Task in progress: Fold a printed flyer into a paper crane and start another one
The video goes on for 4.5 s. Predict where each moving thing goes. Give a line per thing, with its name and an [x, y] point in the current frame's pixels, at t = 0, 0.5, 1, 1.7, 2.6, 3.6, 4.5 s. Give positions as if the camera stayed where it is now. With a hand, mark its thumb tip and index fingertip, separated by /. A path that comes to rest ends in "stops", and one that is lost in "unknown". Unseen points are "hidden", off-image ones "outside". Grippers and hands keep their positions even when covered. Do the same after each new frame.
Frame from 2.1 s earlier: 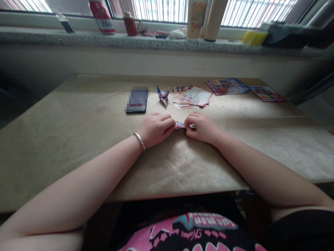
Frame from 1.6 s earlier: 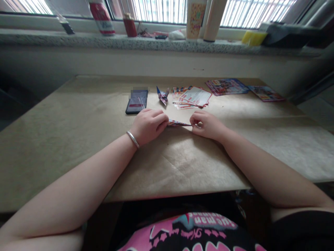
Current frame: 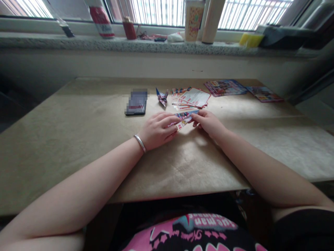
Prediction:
partly folded printed flyer: [182, 119] [182, 115] [181, 121] [183, 130] [186, 148] [187, 135] [181, 129]
left hand: [178, 133]/[176, 131] [172, 126]/[176, 118] [169, 119]/[170, 115] [179, 130]/[177, 108] [176, 121]/[171, 125] [168, 116]/[163, 124] [158, 110]/[155, 118]
right hand: [188, 114]/[191, 119] [193, 108]/[198, 113] [194, 104]/[197, 111] [190, 112]/[190, 111] [181, 129]/[182, 130] [190, 126]/[191, 125] [196, 125]/[198, 123]

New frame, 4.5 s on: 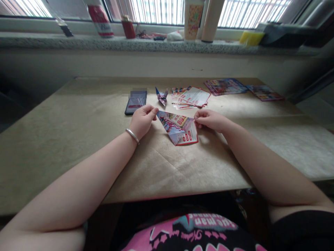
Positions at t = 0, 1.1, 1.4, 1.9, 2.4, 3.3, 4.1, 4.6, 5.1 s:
left hand: [158, 109]/[155, 118] [161, 114]/[161, 107] [176, 134]/[178, 127] [176, 134]/[177, 124] [176, 138]/[178, 129] [177, 139]/[184, 127] [171, 128]/[169, 128] [176, 135]/[175, 122] [176, 131]/[174, 118]
right hand: [195, 124]/[197, 122] [190, 118]/[189, 118] [188, 123]/[185, 115] [186, 128]/[182, 119] [190, 121]/[184, 116] [185, 127]/[183, 124] [188, 125]/[189, 125] [183, 129]/[177, 124] [182, 129]/[176, 127]

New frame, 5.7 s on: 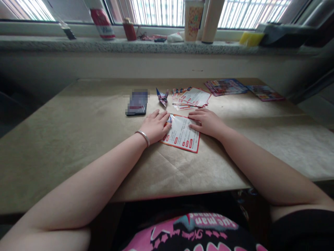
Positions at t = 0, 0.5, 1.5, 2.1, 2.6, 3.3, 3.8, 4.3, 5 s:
partly folded printed flyer: [181, 132] [184, 133] [176, 125] [175, 123] [176, 123] [177, 117] [176, 114] [175, 115] [175, 120]
left hand: [170, 124]/[169, 114] [179, 141]/[186, 133] [173, 133]/[178, 127] [173, 146]/[180, 125] [171, 141]/[175, 124] [167, 127]/[168, 123] [163, 118]/[161, 110] [162, 117]/[163, 110] [170, 135]/[176, 131]
right hand: [189, 126]/[187, 119] [191, 122]/[188, 117] [188, 130]/[183, 127] [185, 133]/[184, 129] [188, 129]/[187, 128] [195, 124]/[194, 125] [190, 119]/[191, 120] [191, 119]/[192, 119] [190, 129]/[189, 130]

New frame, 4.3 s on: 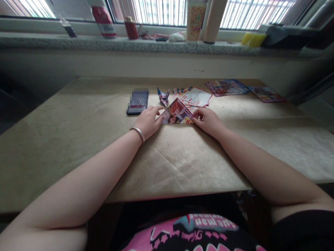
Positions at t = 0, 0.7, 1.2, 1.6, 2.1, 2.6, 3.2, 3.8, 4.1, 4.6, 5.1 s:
left hand: [163, 116]/[164, 110] [170, 135]/[177, 130] [174, 133]/[177, 134] [173, 129]/[170, 131] [170, 124]/[169, 125] [174, 129]/[173, 128] [172, 126]/[175, 125] [172, 124]/[174, 124] [171, 125]/[174, 124] [172, 128]/[172, 122] [176, 133]/[177, 122]
right hand: [192, 119]/[193, 119] [191, 129]/[190, 130] [191, 129]/[190, 130] [191, 128]/[191, 129] [189, 127]/[184, 126] [187, 126]/[182, 126] [187, 126]/[183, 126] [186, 126]/[181, 125] [186, 125]/[181, 125] [190, 125]/[186, 125] [189, 125]/[185, 126]

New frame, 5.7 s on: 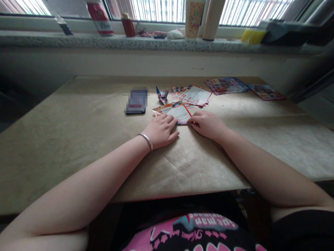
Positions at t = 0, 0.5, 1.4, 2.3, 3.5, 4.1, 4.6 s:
left hand: [179, 133]/[178, 122] [180, 134]/[183, 122] [180, 134]/[185, 122] [180, 134]/[184, 123] [176, 133]/[181, 125] [162, 128]/[168, 127] [159, 128]/[159, 129]
right hand: [192, 123]/[188, 124] [194, 123]/[190, 125] [195, 124]/[188, 125] [201, 122]/[196, 126] [193, 125]/[192, 127] stops

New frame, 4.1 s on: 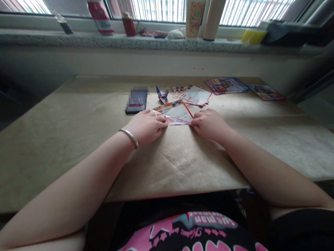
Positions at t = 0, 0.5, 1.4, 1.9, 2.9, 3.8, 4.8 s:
left hand: [162, 128]/[168, 126] [159, 127]/[159, 129] [171, 123]/[169, 125] [179, 126]/[174, 127] [167, 117]/[163, 120] [167, 119]/[166, 121] [171, 123]/[171, 125]
right hand: [194, 125]/[192, 127] [195, 125]/[192, 127] [185, 125]/[184, 125] [185, 127]/[184, 127] [196, 120]/[195, 121] [191, 120]/[191, 120] [183, 126]/[183, 128]

